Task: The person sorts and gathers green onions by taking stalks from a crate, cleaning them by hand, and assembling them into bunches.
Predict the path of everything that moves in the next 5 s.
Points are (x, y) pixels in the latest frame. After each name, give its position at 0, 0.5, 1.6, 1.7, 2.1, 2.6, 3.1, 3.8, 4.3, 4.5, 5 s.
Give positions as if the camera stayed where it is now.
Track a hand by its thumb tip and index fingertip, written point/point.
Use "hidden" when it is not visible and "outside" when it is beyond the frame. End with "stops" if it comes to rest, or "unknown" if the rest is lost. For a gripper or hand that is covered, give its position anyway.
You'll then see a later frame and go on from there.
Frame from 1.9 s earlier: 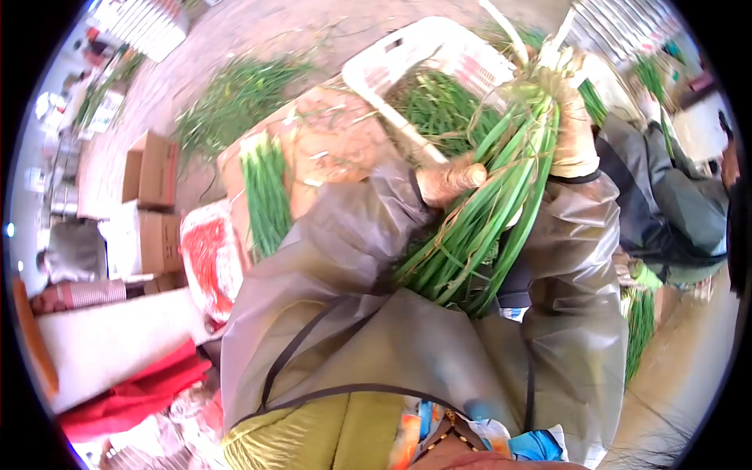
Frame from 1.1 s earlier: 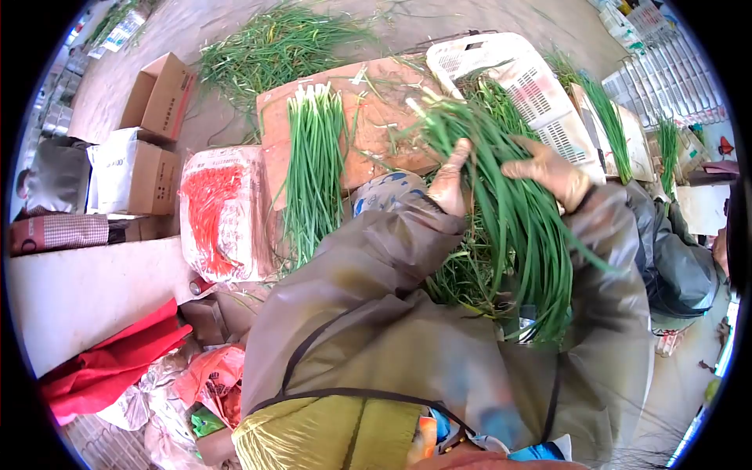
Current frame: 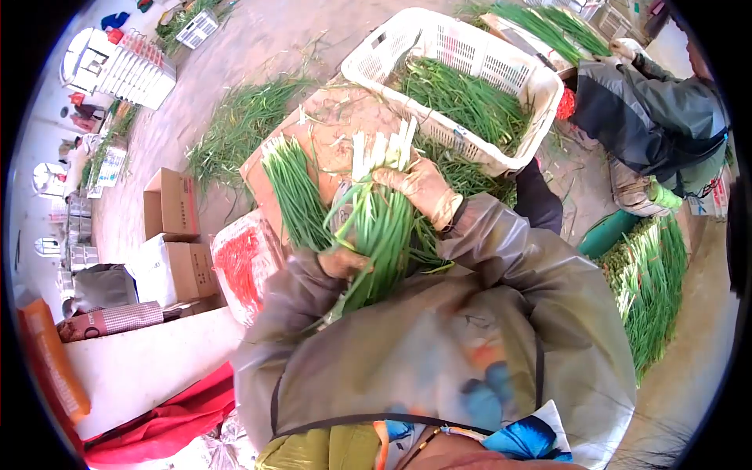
bunch of green onions: (380, 223) (393, 237) (388, 232) (381, 233) (407, 228) (400, 226) (398, 223) (378, 222) (382, 222) (384, 221) (378, 226)
bunch of aligned green onions: hidden hidden hidden hidden hidden hidden hidden (483, 225) (468, 233) stops
left hand: (369, 265)/(390, 226) (379, 252)/(393, 235) (356, 247)/(377, 222) (352, 252)/(372, 227) (387, 273)/(406, 250) (381, 278)/(395, 251) (375, 276)/(391, 249) (368, 272)/(385, 246) (368, 270)/(384, 246) stops
right hand: (382, 170)/(384, 145) (406, 189)/(413, 172) (428, 200)/(430, 198) (435, 203)/(434, 197) (452, 179)/(453, 168) (539, 128)/(537, 124) (467, 150)/(462, 144) (524, 120)/(514, 118) (420, 186)/(420, 188) (413, 197)/(416, 191) (431, 203)/(429, 201)

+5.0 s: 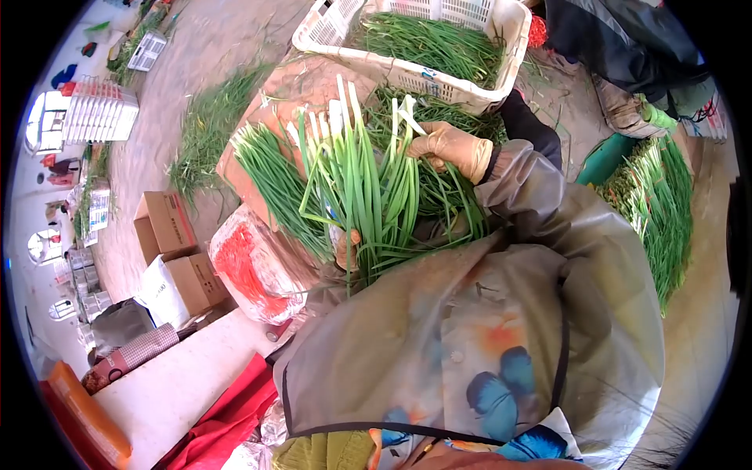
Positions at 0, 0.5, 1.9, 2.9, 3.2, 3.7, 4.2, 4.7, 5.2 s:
bunch of green onions: (358, 188) (372, 187) (344, 191) (341, 192) (340, 192) (346, 192) (345, 194) (346, 194) (367, 182)
bunch of aligned green onions: (449, 176) (449, 178) (435, 140) (442, 123) (464, 130) (477, 167) (490, 174) (477, 177) (434, 144)
left hand: (353, 233)/(370, 209) (358, 234)/(374, 206) (354, 245)/(370, 213) (346, 249)/(369, 195) (343, 248)/(361, 207) (345, 246)/(361, 212) (337, 243)/(357, 213) (343, 247)/(361, 211) (371, 236)/(369, 199)
right hand: (407, 151)/(404, 149) (407, 134)/(407, 146) (392, 78)/(384, 88) (445, 36)/(445, 37) (481, 12)/(470, 10) (431, 142)/(434, 150) (456, 146)/(454, 154) (436, 156)/(425, 162) (376, 104)/(385, 111)

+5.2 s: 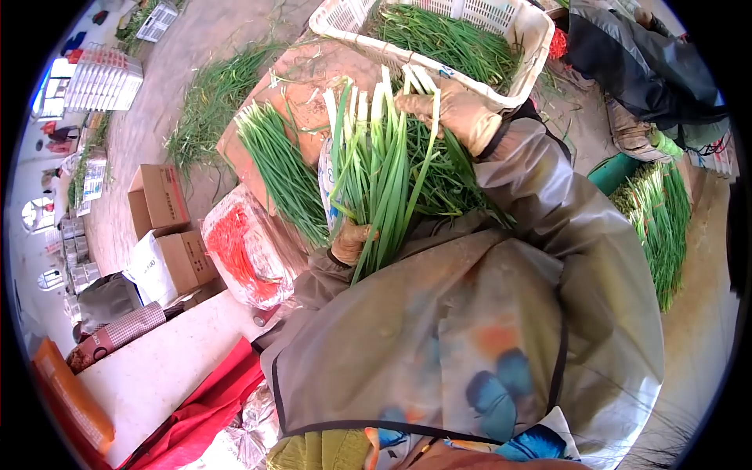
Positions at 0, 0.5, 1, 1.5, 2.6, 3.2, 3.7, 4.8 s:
bunch of green onions: (376, 176) (375, 179) (295, 194) (345, 182) (355, 191) (356, 181) (349, 167) (358, 170)
bunch of aligned green onions: (452, 147) (441, 150) (457, 133) (425, 155) (447, 153) (430, 166) (413, 174) (434, 151)
left hand: (376, 232)/(376, 193) (377, 233)/(376, 196) (317, 241)/(334, 207) (349, 226)/(372, 186) (370, 222)/(368, 182) (371, 217)/(371, 186) (369, 189)/(371, 152) (362, 203)/(364, 170)
right hand: (400, 99)/(406, 106) (386, 118)/(387, 116) (474, 45)/(475, 42) (375, 107)/(380, 115) (409, 100)/(407, 106) (384, 114)/(390, 111) (363, 149)/(354, 123) (377, 111)/(378, 102)

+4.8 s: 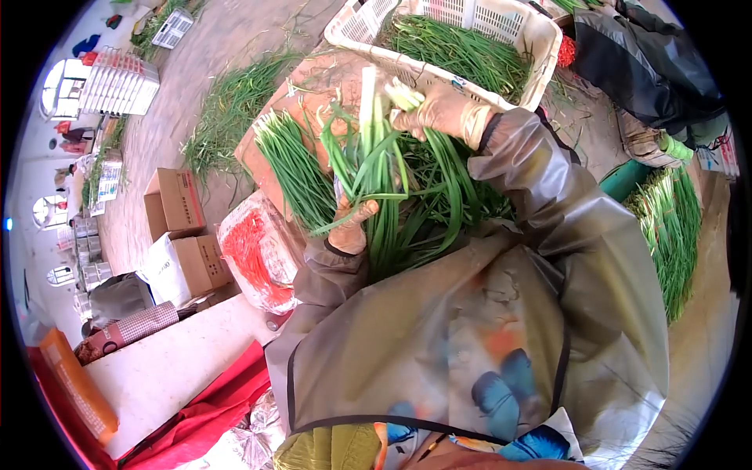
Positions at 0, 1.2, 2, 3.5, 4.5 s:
bunch of green onions: (374, 176) (358, 189) (372, 185) (358, 176) (361, 168)
bunch of aligned green onions: (447, 159) (465, 155) (429, 176) (447, 158) (427, 184)
left hand: (377, 208)/(380, 177) (365, 224)/(373, 198) (364, 199)/(370, 183) (361, 198)/(365, 168) (361, 183)/(373, 171)
right hand: (391, 120)/(392, 111) (458, 92)/(448, 94) (380, 142)/(386, 135) (401, 113)/(394, 112) (377, 156)/(374, 144)

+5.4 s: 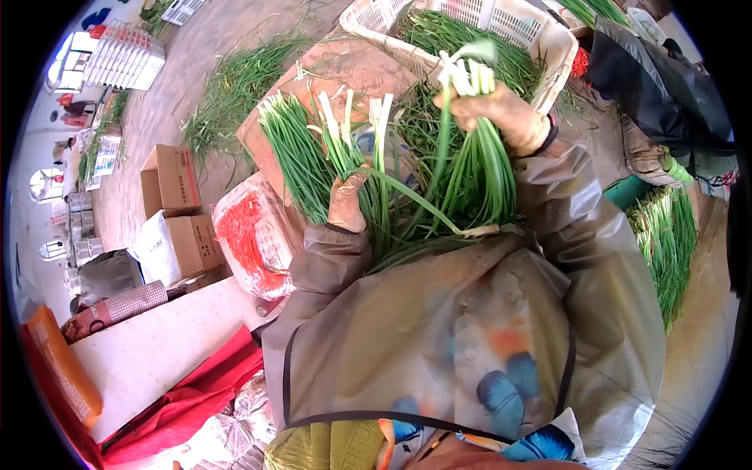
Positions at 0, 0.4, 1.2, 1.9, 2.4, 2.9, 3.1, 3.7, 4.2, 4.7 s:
bunch of green onions: (362, 164) (365, 153) (364, 140) (360, 147) (368, 143) (348, 149) (359, 148) (359, 145) (363, 146) (370, 143)
bunch of aligned green onions: (484, 153) (444, 164) (441, 146) (440, 152) (441, 167) (450, 167) (451, 164) (458, 151) (468, 136) (465, 130)
left hand: (364, 171)/(368, 164) (384, 173)/(377, 158) (384, 159)/(384, 143) (360, 160)/(377, 144) (383, 163)/(377, 143) (365, 163)/(365, 151) (380, 168)/(378, 157) (383, 165)/(374, 156) (392, 174)/(389, 146) (389, 168)/(391, 143)
right hand: (460, 107)/(451, 103) (407, 114)/(407, 111) (412, 103)/(413, 82) (410, 96)/(411, 102) (402, 136)/(402, 128) (416, 134)/(411, 123) (417, 128)/(411, 122) (434, 94)/(429, 88) (464, 77)/(456, 68) (472, 64)/(468, 57)

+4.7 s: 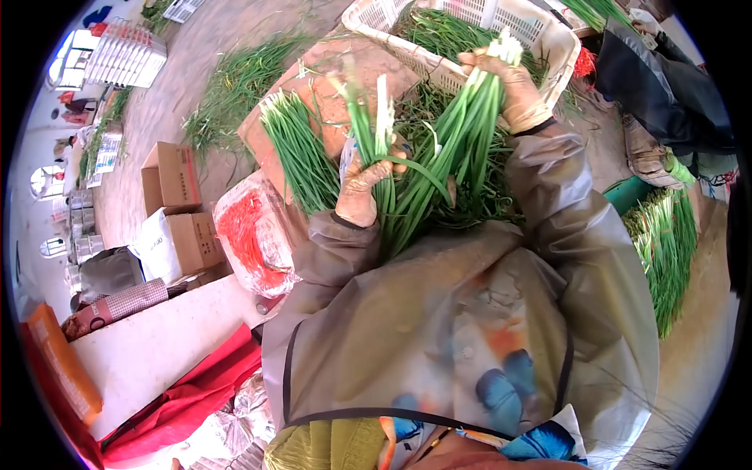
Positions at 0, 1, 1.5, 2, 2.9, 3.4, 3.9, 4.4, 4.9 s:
bunch of green onions: (372, 141) (374, 140) (378, 148) (366, 148) (350, 162) (371, 143) (405, 153) (374, 143) (382, 148)
bunch of aligned green onions: (468, 129) (451, 171) (447, 169) (477, 148) (504, 113) (499, 148) (483, 142) (482, 152) (466, 147)
left hand: (391, 166)/(393, 141) (393, 162)/(386, 141) (403, 164)/(395, 151) (391, 163)/(383, 151) (373, 170)/(372, 159) (389, 165)/(386, 146) (407, 191)/(417, 171) (369, 169)/(388, 141) (372, 178)/(400, 154)
right hand: (475, 63)/(471, 56) (417, 135)/(414, 122) (419, 129)/(422, 124) (464, 89)/(466, 82) (556, 14)/(541, 3) (498, 80)/(480, 74) (462, 70)/(446, 67) (457, 98)/(442, 86) (437, 92)/(416, 80)

